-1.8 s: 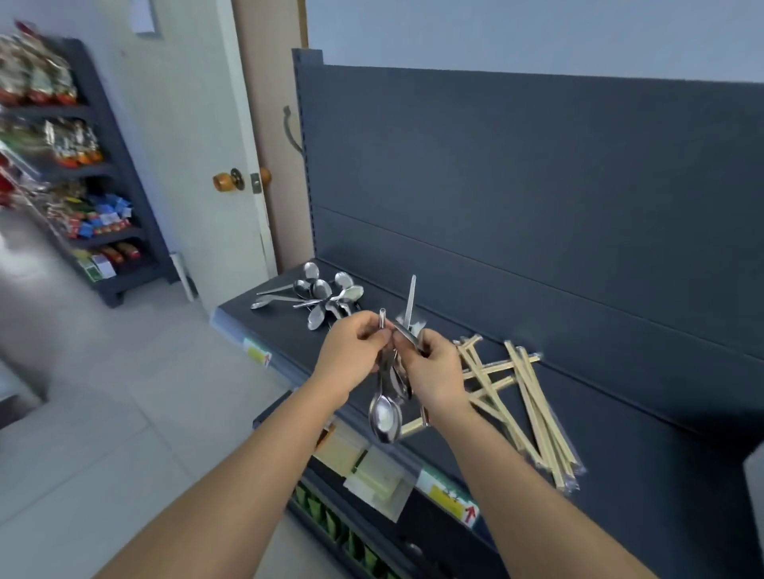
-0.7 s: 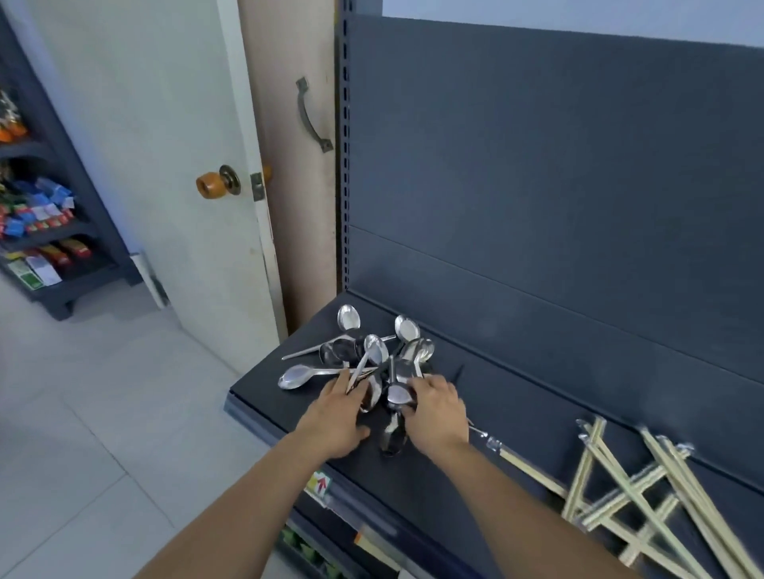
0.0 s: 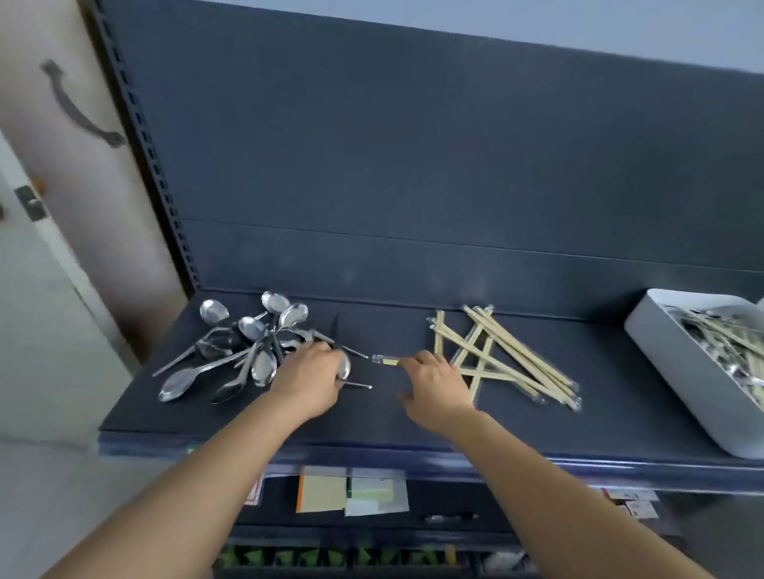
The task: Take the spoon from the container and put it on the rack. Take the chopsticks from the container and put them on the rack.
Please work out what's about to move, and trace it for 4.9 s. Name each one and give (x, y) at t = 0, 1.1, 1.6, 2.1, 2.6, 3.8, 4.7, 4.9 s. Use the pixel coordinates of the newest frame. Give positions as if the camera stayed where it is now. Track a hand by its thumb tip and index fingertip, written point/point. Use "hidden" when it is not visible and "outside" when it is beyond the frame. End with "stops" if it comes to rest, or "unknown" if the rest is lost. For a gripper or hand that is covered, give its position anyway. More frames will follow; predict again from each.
bunch of metal spoons: hidden hidden (727, 387) (711, 341) (697, 340) (668, 349) (363, 384) (323, 358)
metal spoon: hidden outside outside outside (735, 318) (691, 317) (397, 331) (360, 313)
left hand: (342, 376)/(339, 361) outside/(759, 381) (737, 363)/(729, 358) (712, 312)/(700, 298) (697, 325)/(676, 294) (662, 333)/(672, 331) (360, 374)/(371, 370) (320, 351)/(330, 348)
right hand: (397, 387)/(399, 359) outside outside outside outside/(752, 338) (699, 338)/(711, 355) (401, 346)/(417, 375) (358, 324)/(373, 347)

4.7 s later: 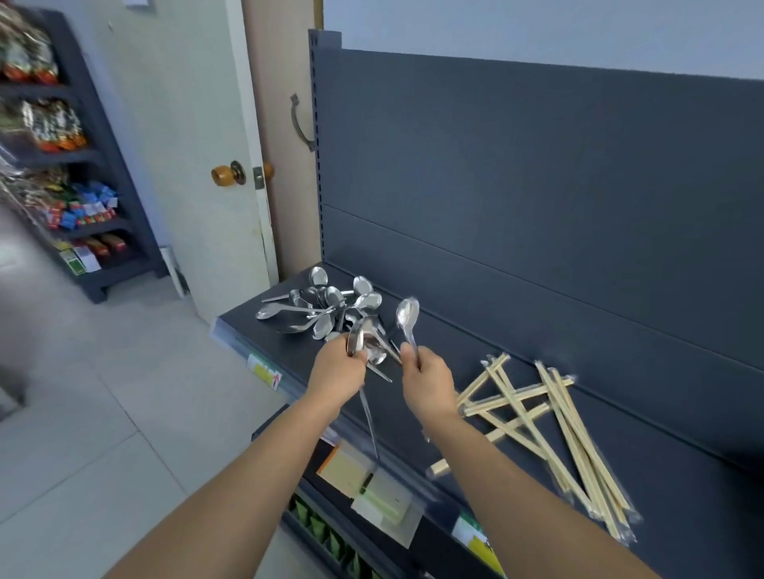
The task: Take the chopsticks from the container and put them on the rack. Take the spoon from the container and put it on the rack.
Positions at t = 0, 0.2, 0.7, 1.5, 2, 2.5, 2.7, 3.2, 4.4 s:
bunch of metal spoons: (359, 356) (350, 328) (344, 320) hidden hidden hidden hidden hidden hidden
metal spoon: (409, 327) (399, 307) (375, 304) hidden hidden hidden hidden hidden hidden
left hand: (361, 347)/(371, 349) (350, 322)/(358, 322) (352, 323)/(342, 287) (394, 345)/(402, 325) (570, 447)/(587, 426) outside outside outside outside
right hand: (407, 342)/(409, 373) (394, 316)/(395, 339) (375, 323)/(388, 314) (428, 375)/(447, 362) (668, 564)/(711, 550) outside outside outside outside

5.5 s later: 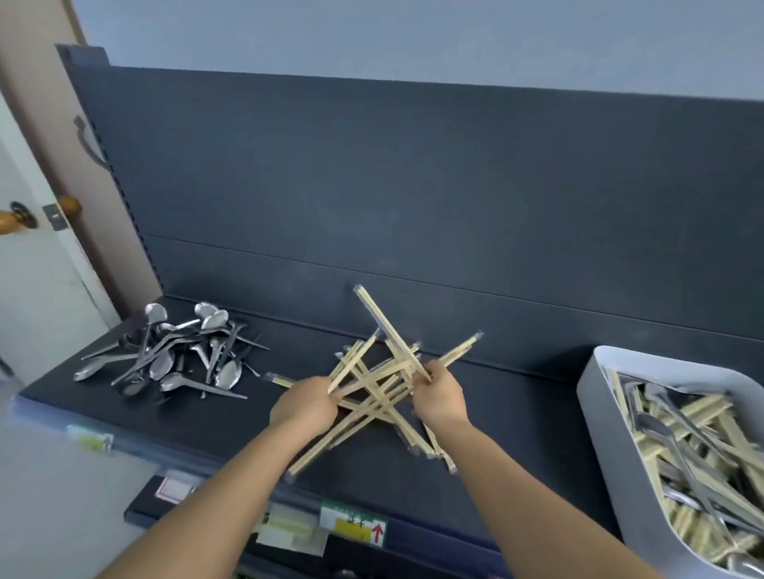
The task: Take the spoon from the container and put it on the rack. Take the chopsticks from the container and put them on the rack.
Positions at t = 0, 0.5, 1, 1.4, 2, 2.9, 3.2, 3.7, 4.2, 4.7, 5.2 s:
bunch of wrapped chopsticks: (340, 392) (352, 398) (373, 398) hidden hidden hidden hidden hidden hidden hidden hidden
wrapped pair of chopsticks: (395, 338) (404, 376) (423, 392) (423, 392) hidden hidden hidden hidden hidden hidden hidden
metal spoon: hidden hidden hidden hidden (689, 490) (702, 393) (707, 371) (636, 380) (323, 426) (156, 420) (170, 355)
bunch of metal spoons: hidden hidden hidden hidden (756, 569) (700, 410) (750, 393) (689, 410) (358, 443) (183, 422) (191, 356)
left hand: (340, 385)/(333, 397) (364, 405)/(351, 376) (433, 408)/(429, 387) (607, 443)/(597, 422) (672, 462)/(694, 461) (694, 398)/(686, 404) (706, 384)/(703, 404) (634, 388)/(664, 407) (322, 444)/(346, 466) (153, 426)/(164, 446) (160, 354)/(163, 361)
right hand: (418, 372)/(412, 376) (422, 419)/(432, 402) (507, 447)/(517, 421) (704, 488)/(702, 453) outside (699, 419)/(707, 438) (746, 411)/(729, 416) (672, 427)/(691, 453) (360, 457)/(364, 482) (178, 436)/(186, 443) (193, 359)/(193, 335)

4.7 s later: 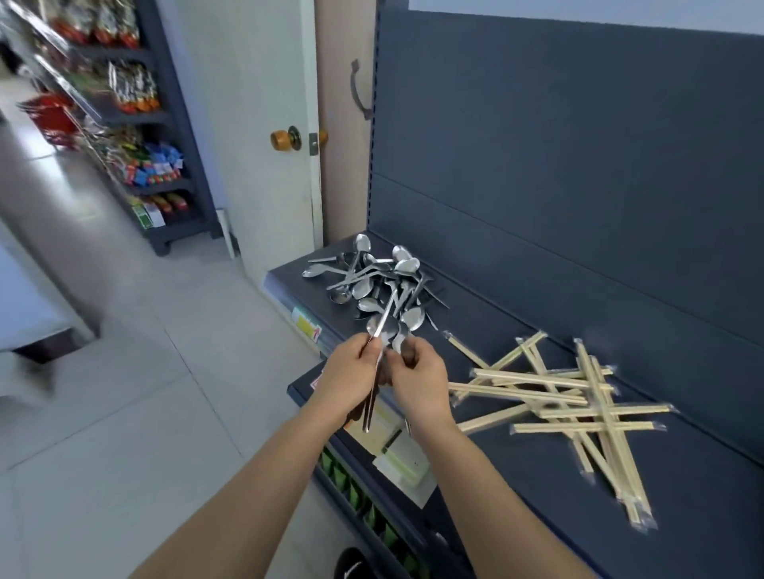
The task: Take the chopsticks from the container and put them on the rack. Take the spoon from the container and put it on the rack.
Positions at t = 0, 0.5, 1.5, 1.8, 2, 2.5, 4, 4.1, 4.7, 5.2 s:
metal spoon: (380, 332) (376, 281) hidden hidden hidden hidden hidden hidden hidden hidden
bunch of metal spoons: (398, 343) (391, 289) hidden hidden hidden hidden hidden hidden hidden hidden
left hand: (375, 335)/(382, 355) (370, 278)/(369, 285) (383, 309)/(390, 299) (443, 352)/(456, 338) (518, 396)/(530, 386) outside outside outside outside outside
right hand: (389, 352)/(398, 361) (392, 292)/(396, 271) (419, 336)/(433, 318) (491, 401)/(510, 381) (583, 473)/(606, 455) outside outside outside outside outside

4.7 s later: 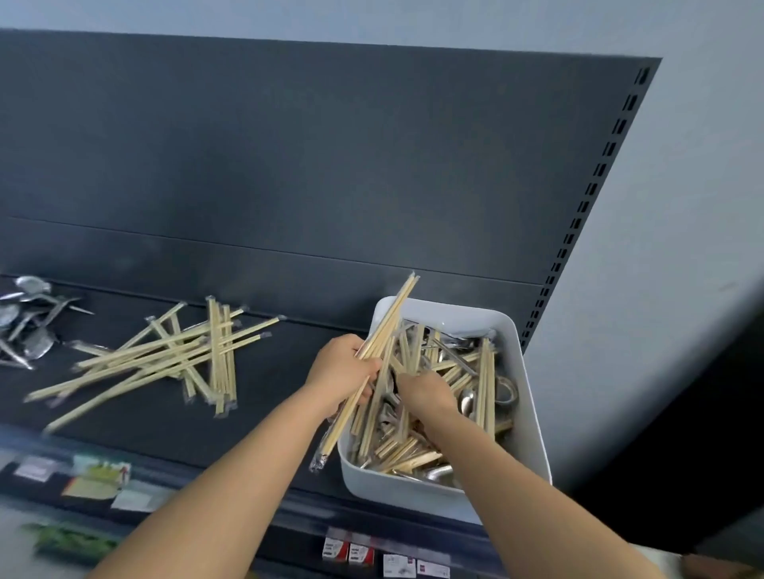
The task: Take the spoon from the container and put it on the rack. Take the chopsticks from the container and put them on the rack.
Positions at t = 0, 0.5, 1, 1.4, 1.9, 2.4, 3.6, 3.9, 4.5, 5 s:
bunch of wrapped chopsticks: (365, 364) (346, 379) (147, 377) (4, 356) (99, 344) (116, 349) hidden hidden hidden hidden
bunch of wrapped chopsticks: (408, 376) (415, 376) (197, 339) (81, 332) (167, 321) (179, 337) hidden hidden hidden hidden
pair of metal spoons: hidden hidden hidden hidden hidden hidden hidden hidden (448, 358) (473, 359)
left hand: (374, 359)/(376, 358) (356, 374)/(362, 382) (166, 371)/(173, 377) (1, 360)/(15, 380) (96, 340)/(107, 303) (116, 362)/(127, 337) (353, 383)/(371, 381) (388, 380)/(404, 378) (415, 328)/(431, 328) (445, 351)/(455, 348)
right hand: (404, 378)/(403, 394) (411, 386)/(415, 373) (176, 357)/(179, 363) (73, 338)/(70, 340) (174, 326)/(179, 322) (174, 347)/(194, 327) (422, 436)/(435, 418) (447, 424)/(459, 418) (453, 374)/(457, 370) (486, 364)/(490, 358)

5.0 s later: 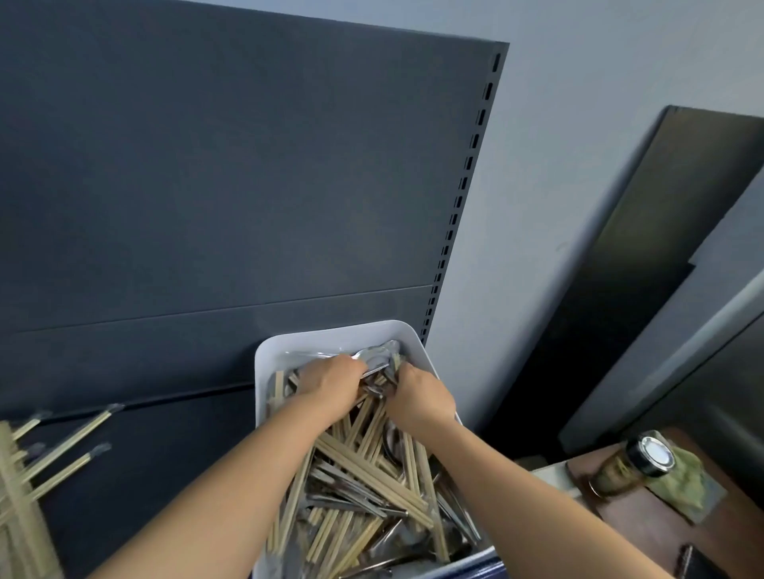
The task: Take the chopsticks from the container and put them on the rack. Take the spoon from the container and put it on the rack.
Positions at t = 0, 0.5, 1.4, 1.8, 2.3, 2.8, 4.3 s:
metal spoon: (364, 368) (348, 357) (173, 434) outside outside outside hidden
pair of metal spoons: (384, 382) (373, 382) (270, 320) outside outside outside hidden
left hand: (351, 381)/(360, 372) (345, 359)/(334, 368) (82, 432)/(87, 455) outside unknown
right hand: (399, 386)/(400, 374) (397, 383)/(393, 380) (287, 330)/(293, 379) outside outside outside outside

